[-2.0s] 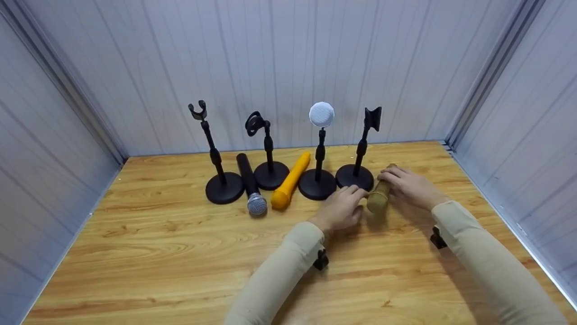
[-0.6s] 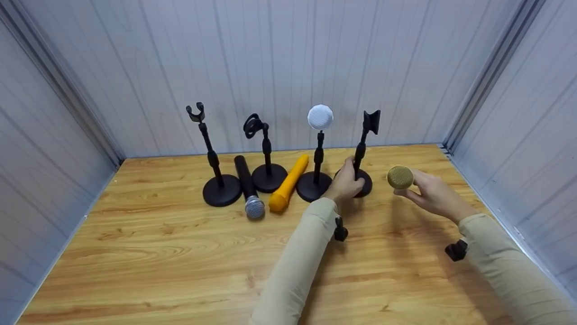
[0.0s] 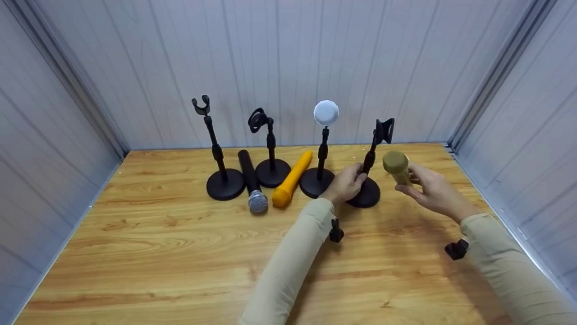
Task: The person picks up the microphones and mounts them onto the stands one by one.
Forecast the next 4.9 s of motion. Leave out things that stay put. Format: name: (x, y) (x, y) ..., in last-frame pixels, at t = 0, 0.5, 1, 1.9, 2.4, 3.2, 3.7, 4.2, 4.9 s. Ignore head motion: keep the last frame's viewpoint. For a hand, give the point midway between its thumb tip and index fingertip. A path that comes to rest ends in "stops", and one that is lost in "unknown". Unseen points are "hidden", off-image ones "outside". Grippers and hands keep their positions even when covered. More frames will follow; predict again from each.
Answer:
gold microphone: (398, 168) (402, 166) (394, 168) (367, 165) (362, 160) (351, 139) (334, 139) (329, 137) (324, 131)
black microphone stand with clip: (369, 163) (368, 176) (351, 191) (322, 204) (319, 205) stops
left hand: (364, 169) (364, 185) (347, 200) (322, 209) (318, 210) (314, 207) (319, 206) stops
right hand: (393, 177) (393, 173) (381, 180) (352, 177) (348, 173) (331, 144) (316, 143) (306, 154) (302, 149)

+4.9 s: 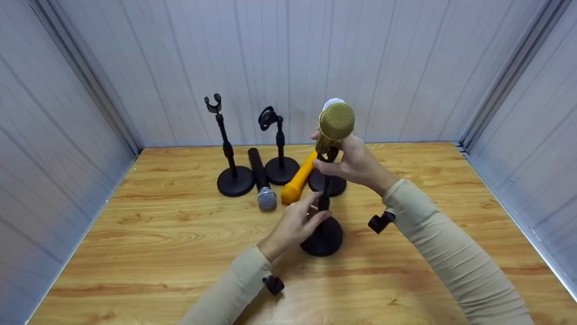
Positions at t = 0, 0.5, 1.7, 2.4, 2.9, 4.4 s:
gold microphone: (333, 129) (333, 131) (334, 143) (338, 141) stops
left hand: (328, 202) (328, 202) (324, 197) (323, 193) (323, 194) (324, 183)
right hand: (311, 146) (311, 150) (310, 153) (311, 152) (314, 149) (329, 197)

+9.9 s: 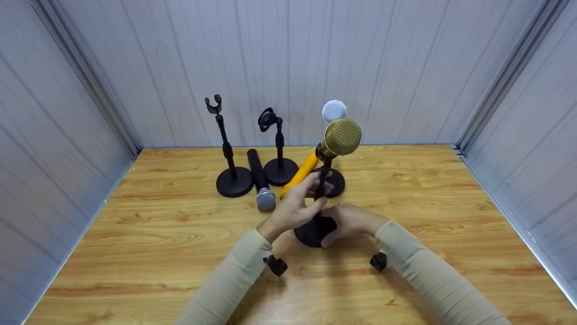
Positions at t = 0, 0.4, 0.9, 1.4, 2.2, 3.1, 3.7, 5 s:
gold microphone: (338, 141) (339, 141) (338, 140) (339, 140) (342, 128) (346, 119) stops
left hand: (325, 186) (324, 186) (325, 182) (325, 183) (326, 173) (328, 165) stops
right hand: (319, 234) (320, 234) (317, 234) (315, 232) (316, 232) (316, 231) (314, 229) (316, 195)

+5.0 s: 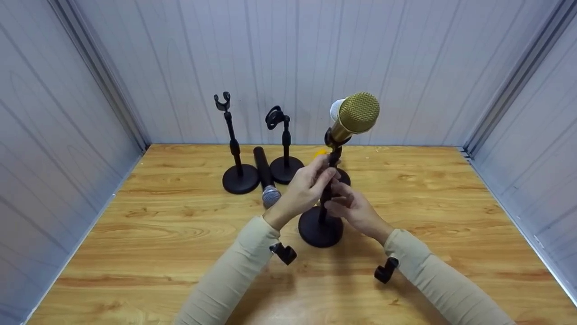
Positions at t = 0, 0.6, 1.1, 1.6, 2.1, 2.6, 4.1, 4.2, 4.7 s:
left hand: (333, 166) (333, 166) (335, 166) (334, 166) (333, 166) (334, 167) (331, 168) (328, 169) (308, 214)
right hand: (322, 194) (321, 189) (319, 196) (319, 195) (320, 192) (317, 197) (314, 196) (316, 199) (324, 211)

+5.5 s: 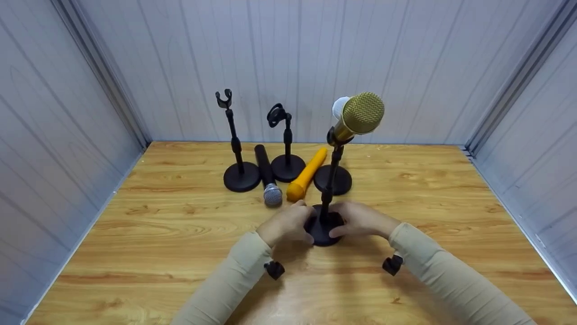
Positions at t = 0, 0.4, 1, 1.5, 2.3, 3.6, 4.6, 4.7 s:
gold microphone: (353, 121) (352, 120) (359, 118) (400, 104) (434, 89) (436, 85) stops
black microphone stand with clip: (328, 192) (328, 192) (334, 189) (363, 177) (389, 160) (392, 155) stops
left hand: (312, 229) (311, 228) (318, 224) (343, 213) (366, 199) (368, 192) (318, 171) (300, 168)
right hand: (322, 223) (324, 226) (330, 222) (355, 211) (378, 192) (382, 186) (362, 180) (351, 179)

